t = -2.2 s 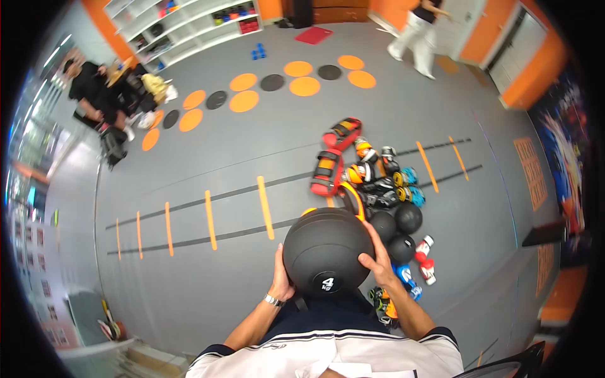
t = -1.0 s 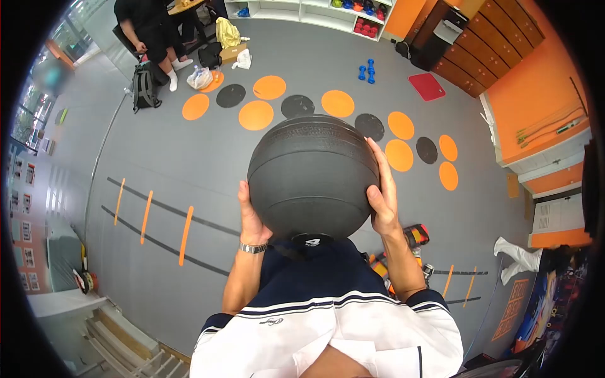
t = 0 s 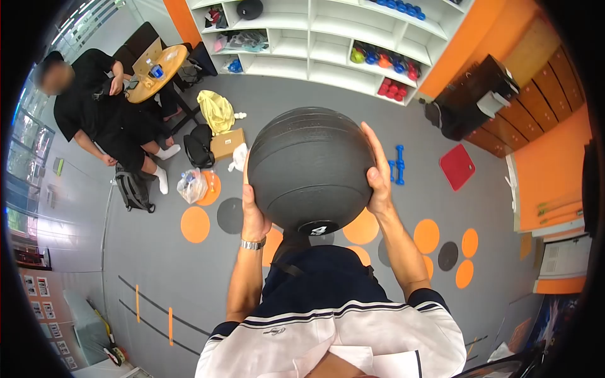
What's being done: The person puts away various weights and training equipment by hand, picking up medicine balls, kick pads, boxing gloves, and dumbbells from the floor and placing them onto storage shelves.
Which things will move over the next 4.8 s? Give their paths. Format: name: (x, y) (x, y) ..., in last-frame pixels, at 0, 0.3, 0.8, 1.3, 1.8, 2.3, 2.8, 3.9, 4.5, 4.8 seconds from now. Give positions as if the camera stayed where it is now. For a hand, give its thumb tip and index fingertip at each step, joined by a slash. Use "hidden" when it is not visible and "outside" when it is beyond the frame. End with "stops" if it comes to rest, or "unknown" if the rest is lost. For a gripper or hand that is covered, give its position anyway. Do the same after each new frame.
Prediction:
black 4 kg medicine ball: (311, 171) (284, 63) (277, 12) (260, 11) (265, 14) (270, 12) (268, 10) (271, 7) stops
left hand: (238, 184)/(260, 162) (239, 68)/(249, 68) (253, 10)/(255, 15) (246, 12)/(248, 15) (252, 13)/(254, 14) (256, 12)/(261, 13) (261, 13)/(258, 10) (265, 13)/(261, 7) stops
right hand: (369, 170)/(364, 126) (319, 44)/(321, 40) (295, 1)/(298, 3) (271, 1)/(277, 2) (275, 7)/(278, 6) (274, 15)/(281, 3) (272, 16)/(280, 3) (276, 13)/(282, 0) (277, 14)/(287, 3) (277, 14)/(289, 4)

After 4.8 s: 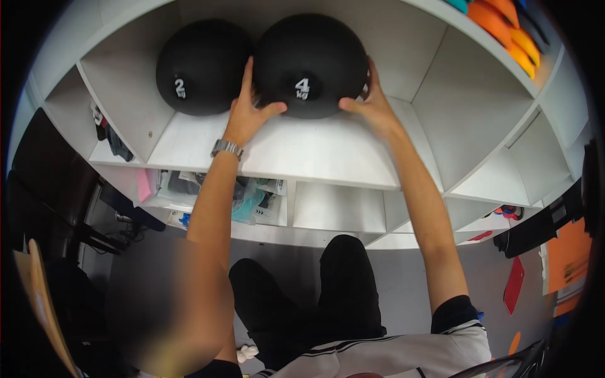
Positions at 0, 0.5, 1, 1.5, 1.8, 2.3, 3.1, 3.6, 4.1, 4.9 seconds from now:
black 4 kg medicine ball: (311, 66) (309, 101) hidden hidden hidden hidden hidden hidden hidden hidden
left hand: (289, 110)/(250, 60) (293, 154)/(279, 141) (375, 360)/(373, 344) outside/(433, 375) outside unknown
right hand: (337, 107)/(369, 60) (385, 152)/(404, 106) (518, 372)/(527, 346) unknown

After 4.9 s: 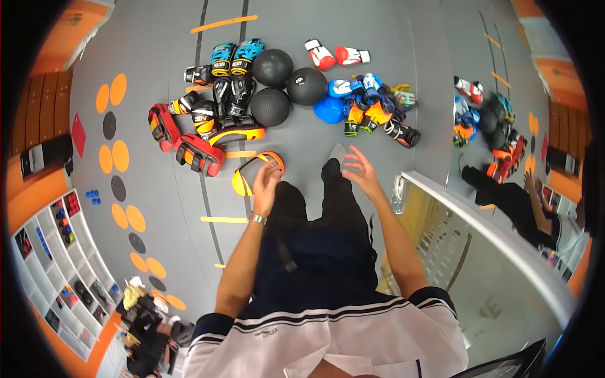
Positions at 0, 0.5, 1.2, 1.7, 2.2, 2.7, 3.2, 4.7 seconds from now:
black 6 kg medicine ball: (306, 86) (306, 86) (309, 85) (311, 89) (312, 88) (286, 161) (236, 326) (100, 321)
left hand: (276, 172)/(274, 161) (300, 95)/(297, 93) (297, 92)/(294, 96) (287, 90)/(296, 89) (285, 91)/(293, 89) (249, 203)/(258, 182) (237, 354)/(232, 333) (106, 334)/(106, 327)
right hand: (344, 174)/(351, 148) (324, 94)/(328, 89) (314, 68)/(317, 66) (320, 68)/(316, 73) (322, 65)/(318, 72) (280, 117)/(280, 125) (217, 329)/(207, 299) (89, 318)/(89, 309)

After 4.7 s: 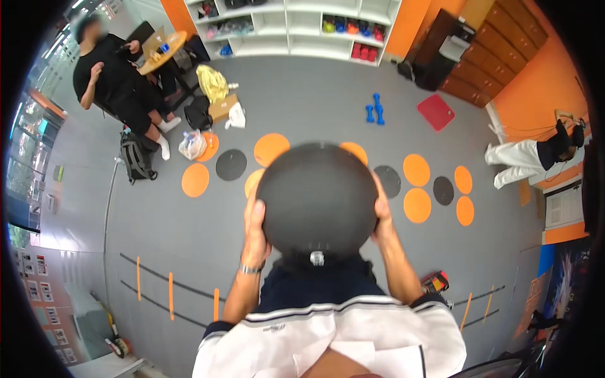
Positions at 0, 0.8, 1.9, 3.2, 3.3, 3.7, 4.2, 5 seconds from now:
black 6 kg medicine ball: (317, 203) (295, 11) outside outside stops
left hand: (258, 202)/(269, 181) (272, 4)/(281, 13) outside outside outside outside outside outside
right hand: (380, 201)/(363, 167) (323, 8)/(317, 17) outside stops

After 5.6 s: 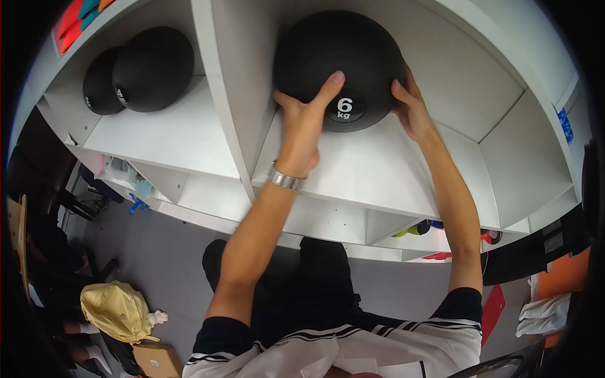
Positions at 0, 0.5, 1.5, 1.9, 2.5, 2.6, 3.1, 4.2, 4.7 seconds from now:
black 6 kg medicine ball: (339, 71) (340, 80) (340, 79) (368, 99) stops
left hand: (341, 78)/(301, 80) (337, 81)/(300, 87) (325, 80)/(283, 89) (314, 109)/(279, 94) (283, 220)/(316, 194) (278, 230)/(305, 206) (372, 373)/(379, 372) unknown
right hand: (394, 78)/(393, 56) (398, 84)/(392, 71) (395, 98)/(400, 94) (436, 184)/(442, 152) outside/(436, 367) outside unknown

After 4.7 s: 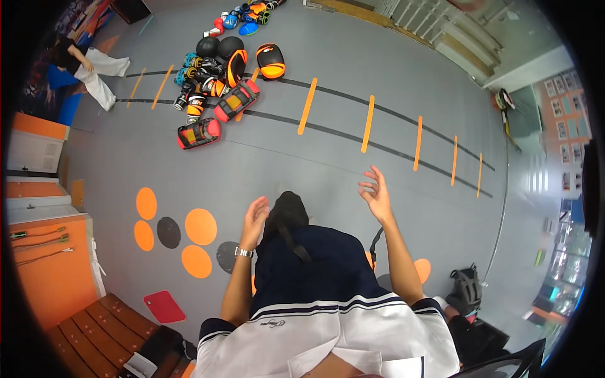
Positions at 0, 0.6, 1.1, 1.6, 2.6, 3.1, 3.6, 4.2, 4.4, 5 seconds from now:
black 8 kg medicine ball: (230, 48) (230, 48) (230, 48) (230, 48) (231, 46) (242, 41) (255, 40) stops
left hand: (267, 209)/(265, 197) (295, 30)/(294, 28) (282, 31)/(282, 35) (259, 10)/(259, 13) (221, 44)/(218, 49) (247, 32)/(242, 37) (249, 44)/(250, 49) (254, 42)/(259, 45) (265, 44)/(270, 43) (250, 44)/(254, 47)
right hand: (362, 191)/(372, 167) (355, 39)/(357, 29) outside outside (230, 22)/(229, 24) (229, 34)/(227, 37) (257, 27)/(252, 31) (247, 33)/(244, 37) (243, 37)/(243, 39) (248, 32)/(251, 31)

